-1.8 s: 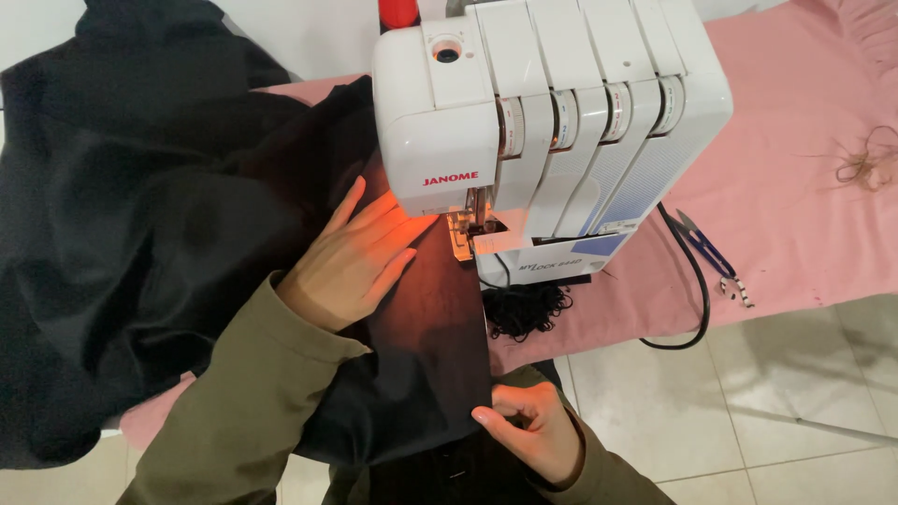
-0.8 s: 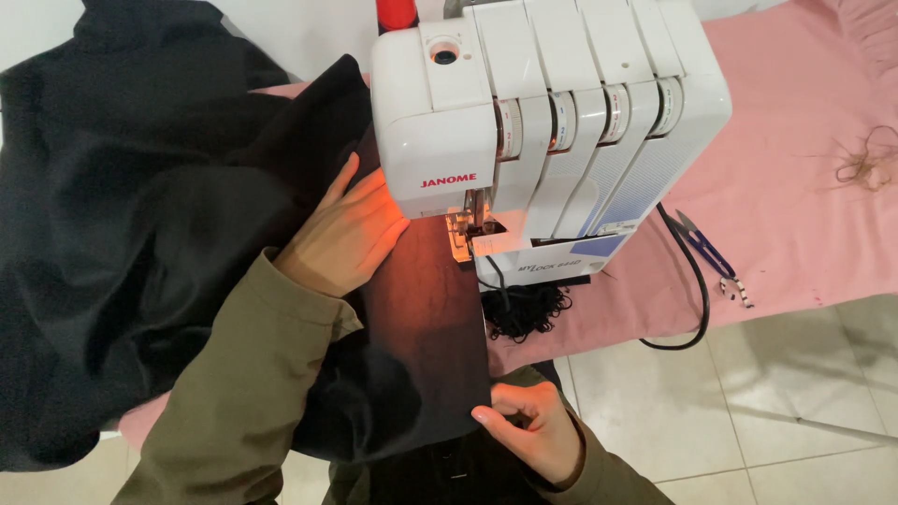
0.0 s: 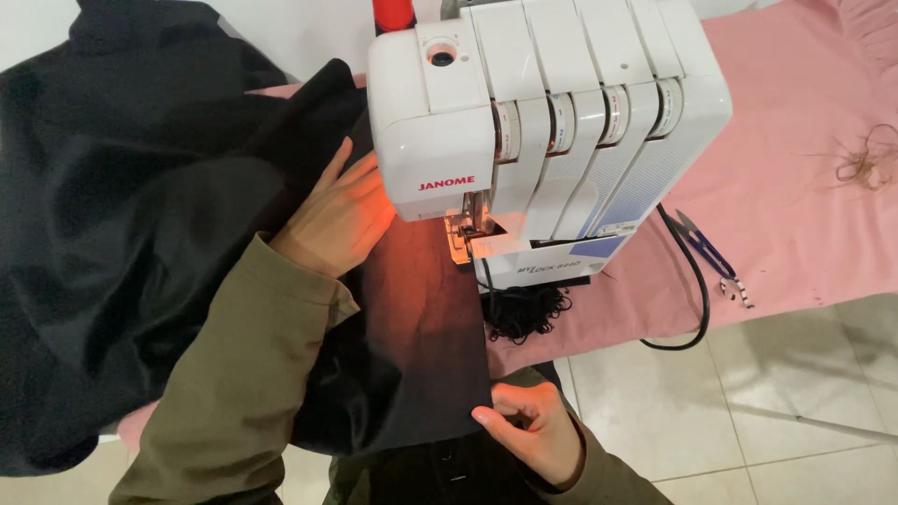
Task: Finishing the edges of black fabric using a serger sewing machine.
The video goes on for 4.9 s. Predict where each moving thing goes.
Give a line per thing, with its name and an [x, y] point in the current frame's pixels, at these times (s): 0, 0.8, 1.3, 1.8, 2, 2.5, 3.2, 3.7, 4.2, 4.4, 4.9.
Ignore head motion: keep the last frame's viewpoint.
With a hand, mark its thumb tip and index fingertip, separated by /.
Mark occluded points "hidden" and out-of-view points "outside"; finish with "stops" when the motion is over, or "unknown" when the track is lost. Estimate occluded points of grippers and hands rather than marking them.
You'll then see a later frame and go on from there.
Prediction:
black fabric: [215, 233] [212, 228] [210, 223] [205, 223] [204, 224] [222, 231] [229, 225] stops
left hand: [393, 206]/[414, 175] [390, 189]/[412, 154] [392, 175]/[412, 139] [391, 158]/[416, 127] [392, 151]/[415, 115] [423, 304]/[444, 262] [419, 301]/[443, 248] [416, 281]/[439, 234] [413, 265]/[441, 222] [412, 259]/[440, 217] [413, 243]/[442, 202]

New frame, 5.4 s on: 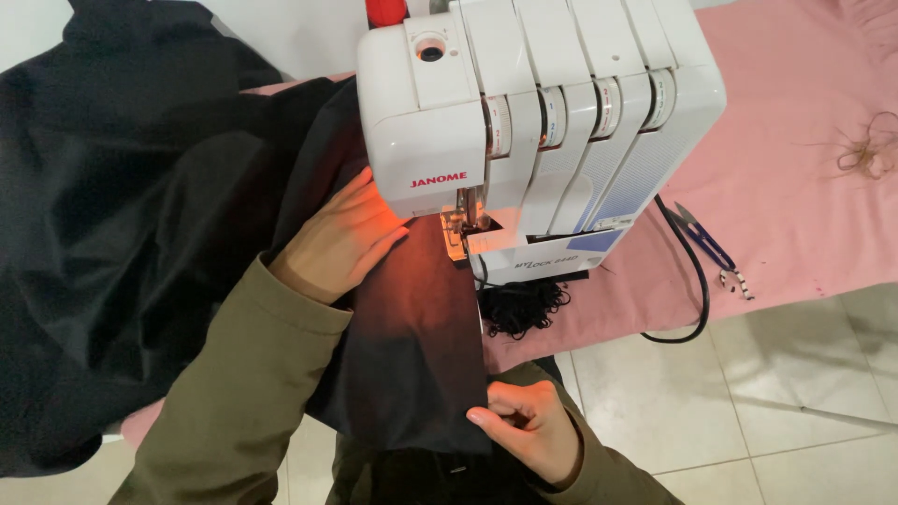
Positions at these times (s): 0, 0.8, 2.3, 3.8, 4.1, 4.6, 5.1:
left hand: [403, 236]/[423, 201] [398, 211]/[417, 187] [388, 176]/[403, 146] [425, 311]/[436, 255] [423, 300]/[435, 244] [423, 288]/[431, 234] [420, 273]/[429, 221]

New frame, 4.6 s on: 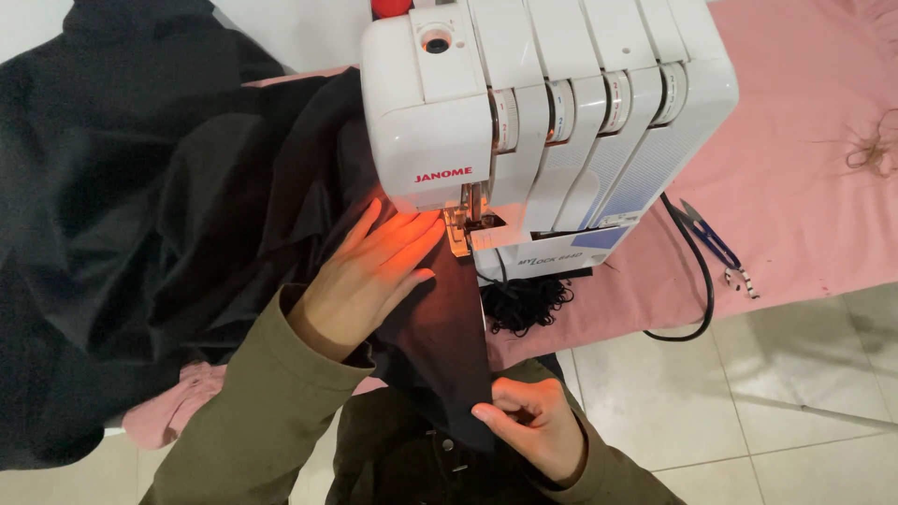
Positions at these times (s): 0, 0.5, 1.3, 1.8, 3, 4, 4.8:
left hand: [427, 280]/[437, 226] [425, 265]/[434, 212] [421, 242]/[425, 207] [419, 232]/[421, 196] [409, 193]/[427, 162] [401, 172]/[418, 138] [397, 153]/[407, 117]
right hand: [481, 411]/[518, 421] [482, 407]/[507, 419] [484, 406]/[510, 417] [484, 406]/[502, 418] [479, 397]/[494, 408] [478, 379]/[490, 394] [479, 360]/[479, 375]

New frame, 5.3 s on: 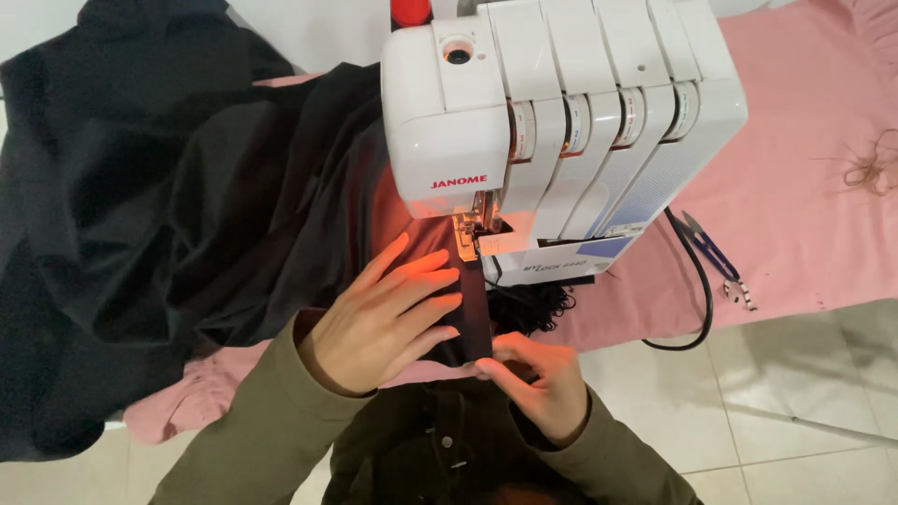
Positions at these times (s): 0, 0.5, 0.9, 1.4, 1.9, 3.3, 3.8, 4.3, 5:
black fabric: [217, 210] [205, 214] [206, 218] [203, 219] [201, 221] [202, 215] [194, 219] [192, 214] [179, 215]
left hand: [446, 336]/[451, 302] [441, 365]/[450, 308] [438, 396]/[448, 317] [439, 402]/[446, 319] [437, 397]/[443, 319] [427, 369]/[442, 294] [418, 352]/[438, 280] [428, 341]/[446, 263] [429, 326]/[446, 246]
right hand: [486, 364]/[487, 362] [480, 364]/[470, 336] [484, 366]/[471, 335] [484, 362]/[471, 329] [482, 347]/[469, 322] [469, 330]/[466, 300] [468, 336]/[470, 296] [471, 346]/[476, 289] [710, 255]/[716, 229]

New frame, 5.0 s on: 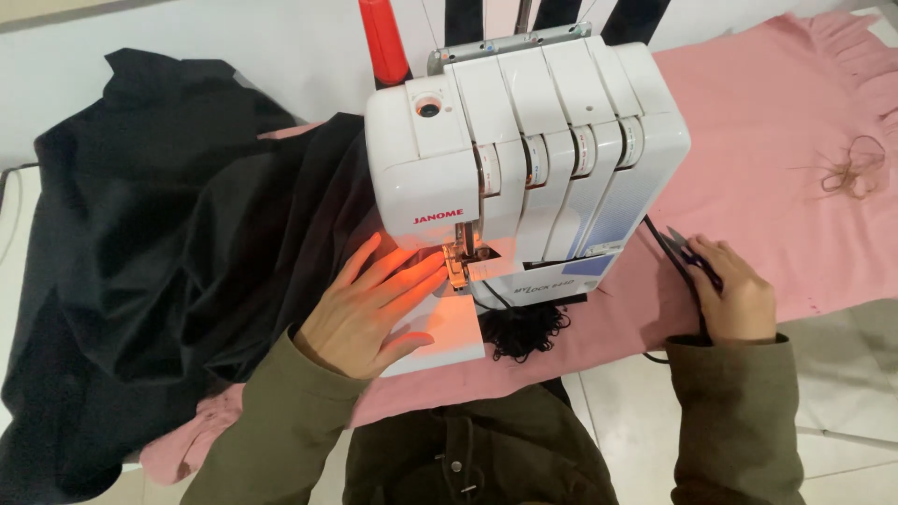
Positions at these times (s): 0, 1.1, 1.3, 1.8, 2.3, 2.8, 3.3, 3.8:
black fabric: [203, 255] [177, 248] [175, 245] [184, 250] [186, 249] [182, 257] [141, 243] [124, 244]
blue-handled thread snips: [696, 261] [660, 284] [641, 273] [650, 273] [650, 273] [665, 278] [552, 373] [359, 301]
left hand: [428, 346]/[439, 270] [424, 253]/[429, 222] [428, 247]/[429, 218] [425, 242]/[432, 211] [413, 223]/[422, 187] [393, 209]/[380, 160] [359, 195]/[370, 161] [350, 234]/[346, 207]
right hand: [695, 267]/[697, 242] [669, 281]/[658, 265] [632, 275]/[633, 258] [638, 274]/[635, 260] [638, 275]/[636, 262] [660, 273]/[654, 263] [579, 350]/[543, 341] [393, 283]/[364, 290]

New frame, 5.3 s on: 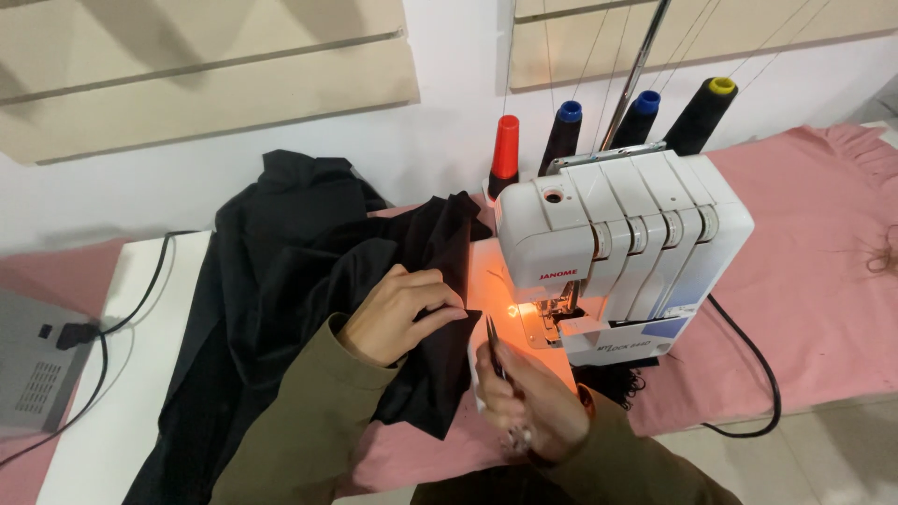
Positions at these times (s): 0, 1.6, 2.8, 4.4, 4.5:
black fabric: [306, 309] [249, 342] [359, 352] [327, 445] [300, 428]
blue-handled thread snips: [498, 356] hidden [804, 353] stops
left hand: [459, 317]/[454, 314] outside [188, 158]/[190, 133] [61, 327]/[108, 291] unknown
right hand: [506, 352]/[499, 383] [865, 305]/[774, 191] [527, 491]/[498, 445] [720, 469]/[701, 413] [691, 484]/[670, 436]

